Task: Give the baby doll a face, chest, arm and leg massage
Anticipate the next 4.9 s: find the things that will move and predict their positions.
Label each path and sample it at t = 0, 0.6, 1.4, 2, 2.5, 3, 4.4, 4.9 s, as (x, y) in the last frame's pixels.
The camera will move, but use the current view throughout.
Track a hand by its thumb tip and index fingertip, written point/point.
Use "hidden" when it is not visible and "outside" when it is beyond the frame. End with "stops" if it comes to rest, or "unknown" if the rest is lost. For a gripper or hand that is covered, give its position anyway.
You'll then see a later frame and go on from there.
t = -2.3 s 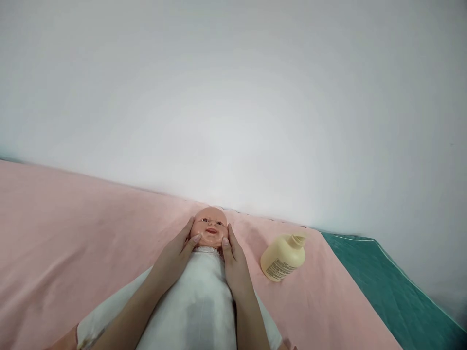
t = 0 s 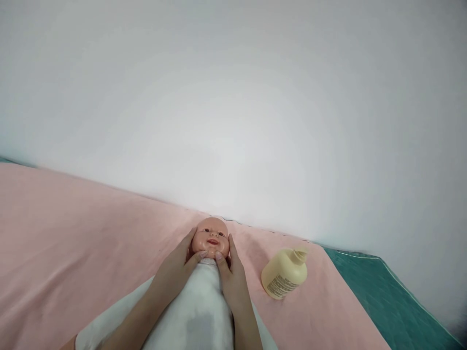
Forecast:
right hand: (219, 248)/(231, 233) (224, 244)/(231, 233) (225, 245)/(231, 232) (220, 246)/(231, 232) (218, 249)/(230, 233) (229, 244)/(231, 232) (227, 244)/(230, 232) (217, 247)/(230, 232)

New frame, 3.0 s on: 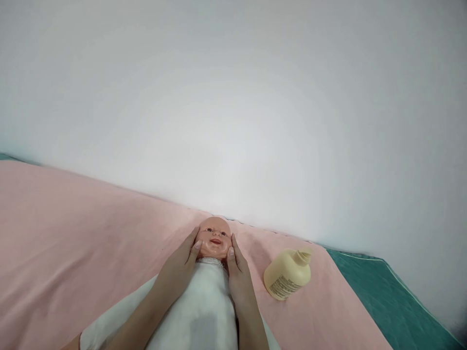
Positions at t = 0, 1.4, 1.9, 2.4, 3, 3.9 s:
left hand: (199, 239)/(198, 227) (200, 240)/(197, 226) (206, 244)/(197, 226) (204, 247)/(197, 227) (199, 239)/(197, 227) (202, 240)/(197, 226)
right hand: (232, 244)/(233, 232) (230, 244)/(233, 232) (220, 247)/(232, 232) (222, 248)/(233, 232) (231, 244)/(233, 232) (230, 244)/(232, 233)

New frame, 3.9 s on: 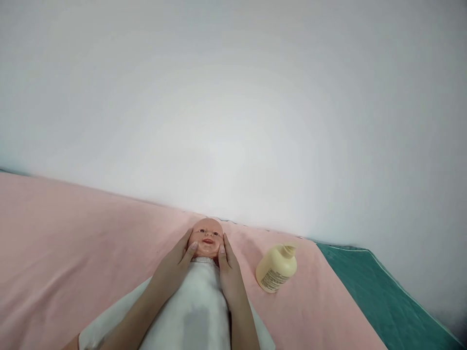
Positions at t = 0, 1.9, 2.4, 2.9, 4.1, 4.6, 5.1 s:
baby doll in white onesie: (197, 311) (198, 297) (198, 297) (198, 297) (194, 306) stops
right hand: (221, 243)/(225, 232) (282, 248)/(279, 227) (153, 264)/(167, 242) (166, 311)/(177, 284) outside/(219, 280) (203, 349)/(220, 278) outside/(143, 343)

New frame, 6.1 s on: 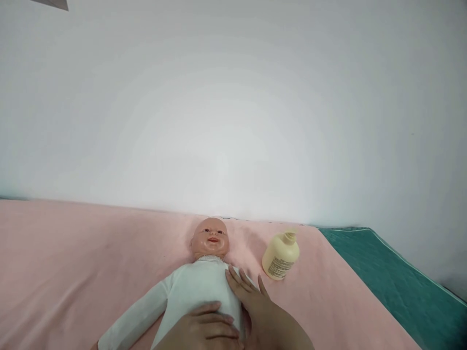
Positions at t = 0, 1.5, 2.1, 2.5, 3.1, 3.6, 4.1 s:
left hand: outside/(241, 345) (168, 285)/(182, 271) (168, 286)/(182, 269) (194, 292)/(205, 272) (220, 349)/(232, 296) (186, 285)/(193, 265) (166, 291)/(183, 268)
right hand: outside/(228, 271) outside/(190, 305) (189, 342)/(195, 277) outside/(229, 270) outside/(229, 271) outside/(230, 270) outside/(176, 307)

